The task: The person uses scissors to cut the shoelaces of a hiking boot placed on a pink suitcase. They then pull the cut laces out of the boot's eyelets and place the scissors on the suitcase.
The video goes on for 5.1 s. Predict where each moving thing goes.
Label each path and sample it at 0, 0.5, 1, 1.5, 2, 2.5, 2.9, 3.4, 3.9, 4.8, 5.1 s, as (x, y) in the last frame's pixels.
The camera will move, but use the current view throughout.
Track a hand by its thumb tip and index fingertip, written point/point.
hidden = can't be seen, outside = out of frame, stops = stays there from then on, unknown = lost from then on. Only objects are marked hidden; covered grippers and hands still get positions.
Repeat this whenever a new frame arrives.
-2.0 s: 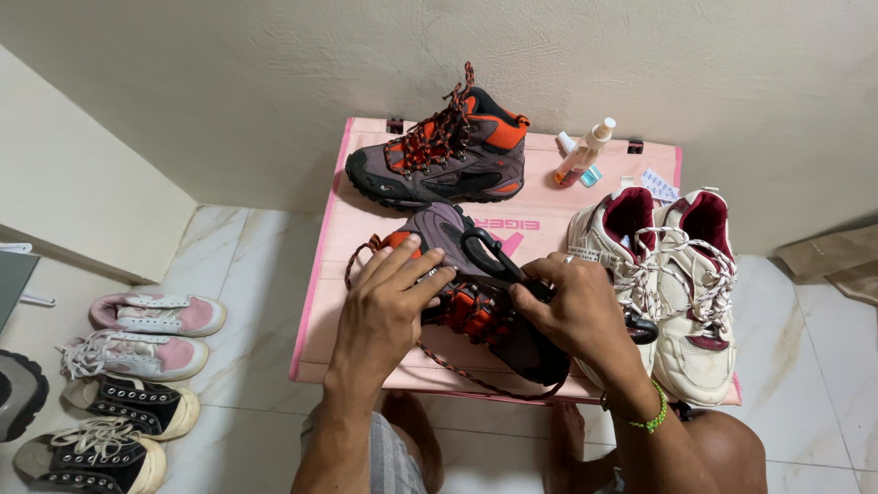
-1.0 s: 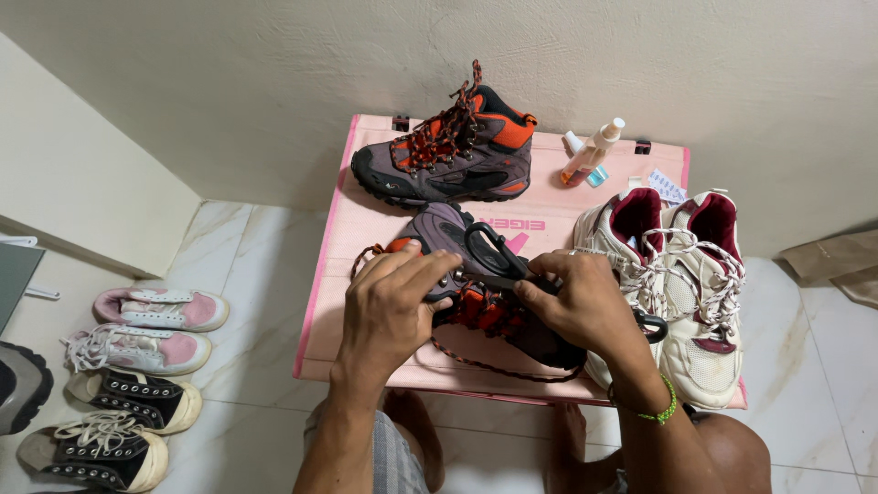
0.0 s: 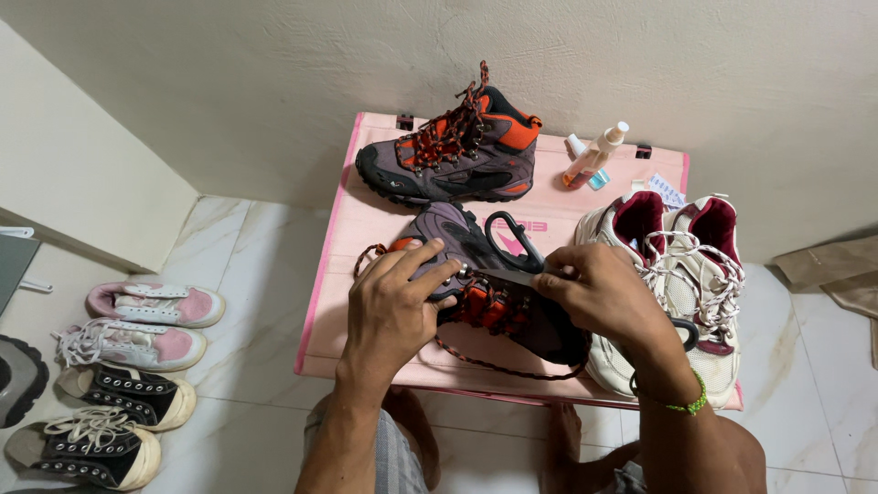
black-handled scissors: (551, 279) (550, 275) (550, 277) (548, 271) (547, 277) (546, 276) (546, 277) (546, 275) (546, 275) (531, 277) (542, 273)
right hand: (537, 282)/(541, 284) (538, 280)/(541, 279) (541, 281)/(543, 287) (542, 278)/(547, 282) (534, 279)/(535, 281) (530, 283)/(546, 296) (532, 278)/(536, 289) (536, 281)/(543, 287) (536, 280)/(545, 288) (515, 282)/(528, 299) (531, 278)/(537, 290)

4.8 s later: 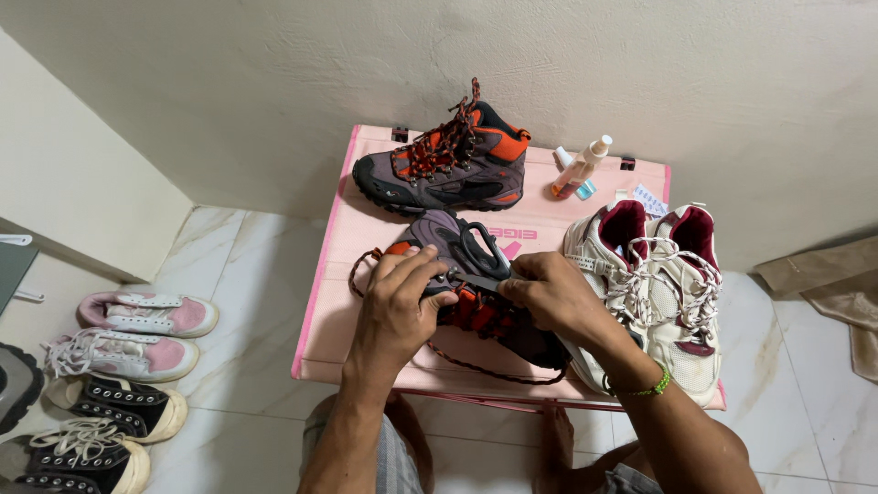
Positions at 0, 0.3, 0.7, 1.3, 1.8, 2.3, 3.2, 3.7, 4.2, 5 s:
black-handled scissors: (520, 283) (530, 279) (533, 279) (522, 279) (523, 285) (508, 278) (522, 286) (518, 286) (503, 293) (515, 291)
left hand: (464, 299)/(445, 266) (456, 296)/(438, 268) (458, 296)/(445, 268) (462, 300)/(446, 268) (458, 295)/(445, 265) (449, 290)/(435, 268) (430, 282)/(447, 283) (436, 280)/(450, 281) (441, 303)/(438, 286) (472, 320)/(448, 275)
right hand: (505, 288)/(517, 304) (519, 283)/(525, 295) (522, 282)/(532, 291) (516, 280)/(533, 289) (510, 288)/(520, 299) (499, 283)/(506, 293) (511, 290)/(519, 301) (502, 289)/(524, 292) (498, 297)/(480, 281) (492, 297)/(490, 274)

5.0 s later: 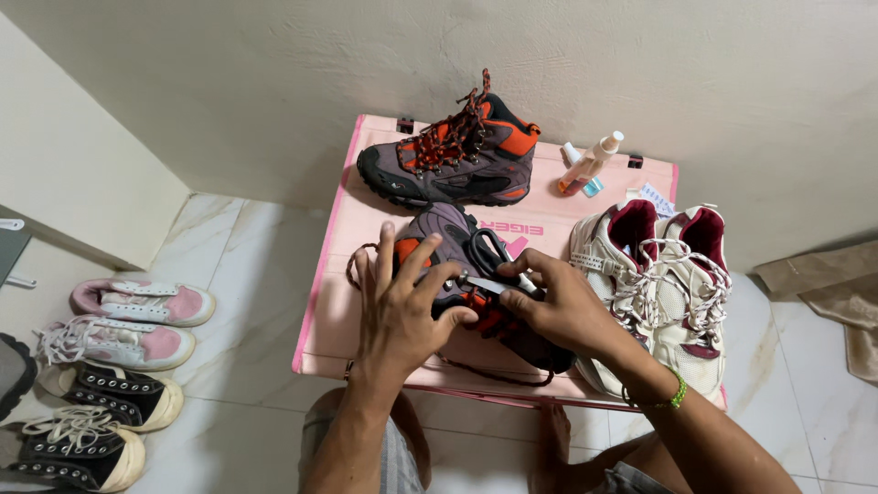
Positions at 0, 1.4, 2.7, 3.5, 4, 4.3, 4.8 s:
black-handled scissors: (524, 288) (542, 286) (522, 289) (532, 293) (562, 279) (545, 280) (543, 290)
left hand: (480, 318)/(457, 271) (472, 304)/(468, 277) (474, 305)/(457, 273) (476, 300)/(466, 284) (471, 302)/(470, 285) (480, 311)/(463, 279) (479, 310)/(463, 286)
right hand: (501, 294)/(499, 271) (534, 294)/(518, 272) (506, 299)/(499, 276) (529, 305)/(517, 289) (558, 295)/(549, 274) (532, 291)/(517, 272) (534, 297)/(520, 285)

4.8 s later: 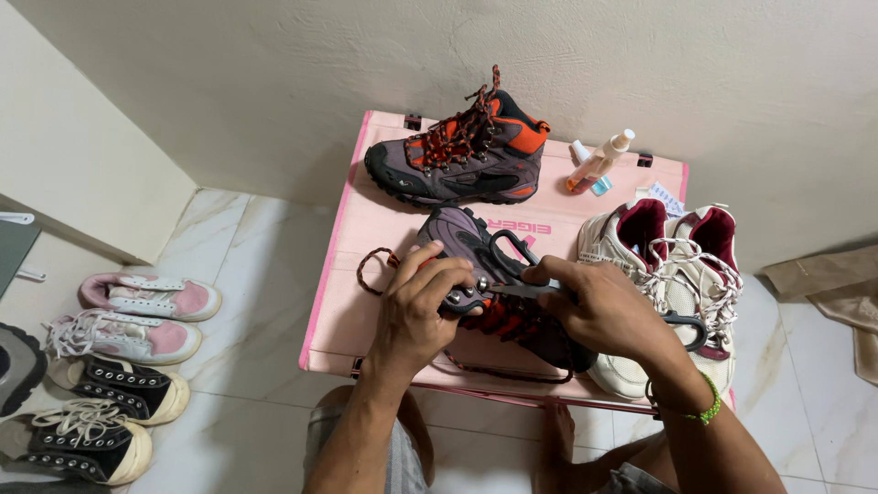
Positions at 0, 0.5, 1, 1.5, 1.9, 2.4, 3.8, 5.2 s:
black-handled scissors: (550, 290) (548, 288) (526, 289) (541, 293) stops
left hand: (485, 308)/(469, 284) (490, 309)/(476, 276) (481, 306)/(469, 281) (474, 293)/(476, 276) (469, 294)/(469, 281) (473, 295)/(476, 283) (468, 291)/(469, 281) (456, 282)/(471, 278)
right hand: (541, 296)/(527, 284) (540, 296)/(528, 282) (516, 297)/(504, 288) (525, 302)/(522, 281) (519, 305)/(509, 284) (533, 305)/(520, 280) (523, 311)/(515, 291) (522, 304)/(513, 288)

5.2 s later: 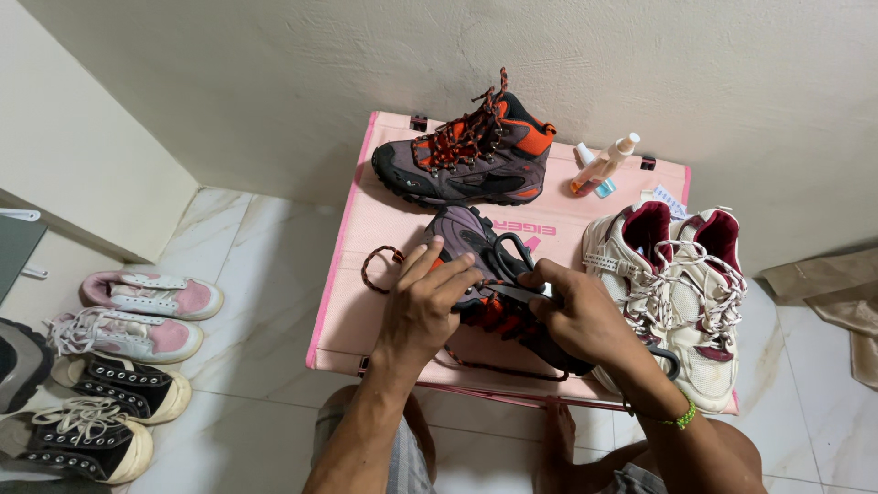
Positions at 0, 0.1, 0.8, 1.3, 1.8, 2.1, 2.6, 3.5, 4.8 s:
black-handled scissors: (545, 294) (540, 292) (559, 297) (552, 300) (545, 298) (552, 294) (587, 402) (559, 300) (559, 290)
left hand: (463, 282)/(479, 278) (463, 278)/(478, 276) (463, 282)/(482, 280) (463, 284)/(483, 281) (465, 287)/(480, 284) (464, 286)/(478, 282) (431, 298)/(464, 273) (460, 289)/(476, 287) (461, 291)/(480, 287)
right hand: (529, 304)/(520, 288) (531, 304)/(519, 290) (549, 311)/(538, 296) (543, 312)/(531, 299) (540, 311)/(526, 301) (538, 308)/(526, 289) (571, 439)/(575, 433) (559, 323)/(537, 280) (554, 304)/(529, 262)

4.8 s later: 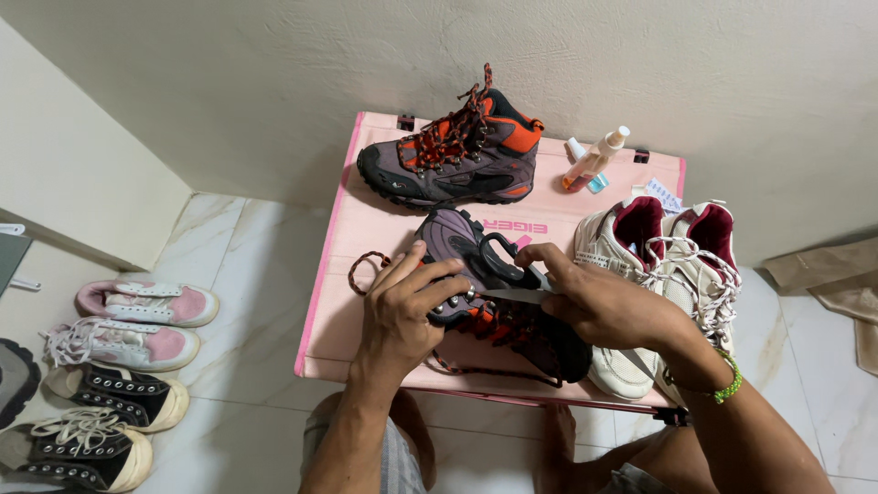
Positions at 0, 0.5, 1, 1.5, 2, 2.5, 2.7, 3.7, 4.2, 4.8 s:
black-handled scissors: (549, 291) (547, 292) (537, 298) (529, 302) (536, 305) (537, 306) (535, 309) (540, 306) (560, 299) (558, 288)
left hand: (450, 293)/(468, 290) (450, 293)/(467, 290) (453, 285)/(462, 283) (455, 286)/(458, 291) (463, 295)/(466, 286) (469, 307)/(468, 304) (461, 303)/(462, 306) (456, 308)/(456, 307) (462, 296)/(472, 283) (476, 302)/(471, 283)
right hand: (543, 305)/(518, 263) (547, 308)/(518, 268) (529, 319)/(511, 279) (525, 320)/(507, 284) (530, 324)/(513, 293) (529, 324)/(516, 299) (528, 326)/(513, 301) (540, 316)/(515, 297) (554, 303)/(535, 281) (555, 302)/(527, 272)

